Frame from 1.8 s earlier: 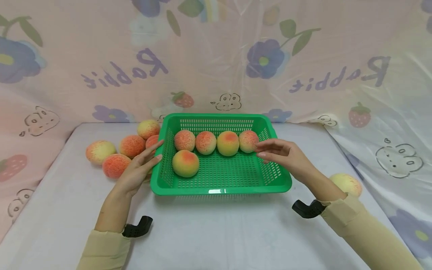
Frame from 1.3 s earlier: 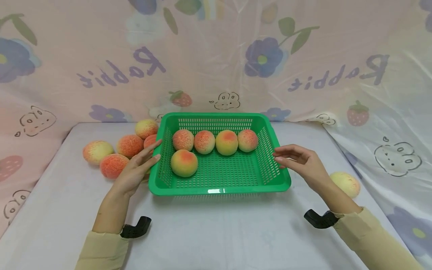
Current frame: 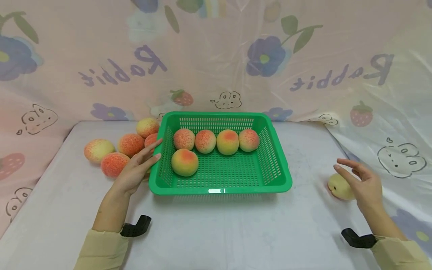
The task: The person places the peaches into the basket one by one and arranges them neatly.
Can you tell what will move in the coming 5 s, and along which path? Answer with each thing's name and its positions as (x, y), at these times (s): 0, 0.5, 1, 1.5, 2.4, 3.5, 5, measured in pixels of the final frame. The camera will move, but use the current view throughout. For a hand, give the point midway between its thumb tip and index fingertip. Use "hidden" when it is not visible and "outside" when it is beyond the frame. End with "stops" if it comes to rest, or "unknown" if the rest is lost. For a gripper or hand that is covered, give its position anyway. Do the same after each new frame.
pale yellow peach with pink speckles: (341, 187) (341, 187) (344, 186) (343, 185) (333, 186) (310, 158) (242, 140)
right hand: (339, 165) (351, 169) (351, 174) (350, 177) (335, 177) (311, 152) (243, 134)

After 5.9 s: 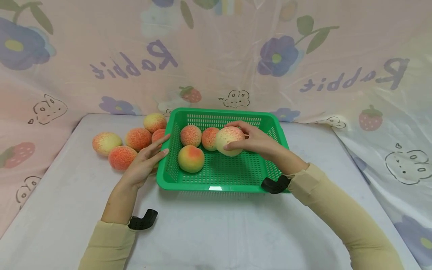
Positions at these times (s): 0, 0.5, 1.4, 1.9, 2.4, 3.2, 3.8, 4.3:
pale yellow peach with pink speckles: (230, 141) (222, 146) (218, 157) stops
right hand: (226, 137) (220, 145) (216, 158) (218, 157) (219, 157) (233, 150) (249, 145) (266, 145)

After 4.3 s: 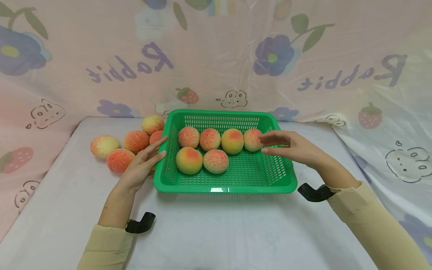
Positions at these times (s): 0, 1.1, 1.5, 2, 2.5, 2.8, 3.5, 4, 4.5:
left hand: (167, 145) (167, 145) (167, 145) (167, 145) (166, 145) (166, 144) (165, 145) (146, 146) (126, 148)
right hand: (263, 145) (291, 148) (289, 149) (285, 148) stops

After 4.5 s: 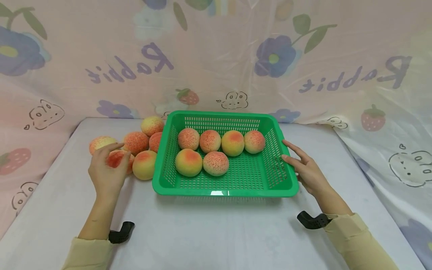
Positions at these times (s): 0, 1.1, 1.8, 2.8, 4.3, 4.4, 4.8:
left hand: (125, 149) (121, 155) (120, 157) (120, 157) (115, 160) (115, 158) (121, 152)

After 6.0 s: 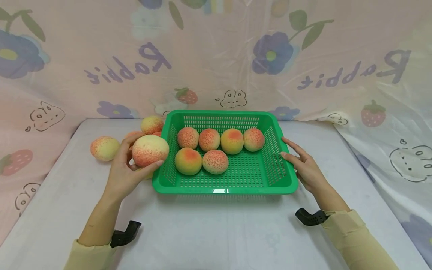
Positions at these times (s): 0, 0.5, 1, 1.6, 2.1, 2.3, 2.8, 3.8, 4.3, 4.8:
red and cream peach: (150, 151) (148, 149) (163, 146) (182, 141) (200, 136) (205, 138) (217, 132) (239, 152) (242, 156) (241, 159)
left hand: (153, 149) (151, 146) (166, 143) (186, 137) (206, 135) (212, 135) (226, 132) (247, 153) (247, 156) (247, 159)

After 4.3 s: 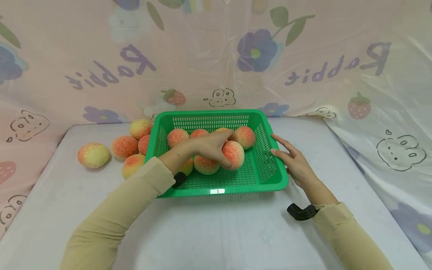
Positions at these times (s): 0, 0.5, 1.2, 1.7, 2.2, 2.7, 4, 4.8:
left hand: (237, 155) (237, 158) (238, 159) (239, 144) (229, 125) (197, 107) (128, 109) (130, 131)

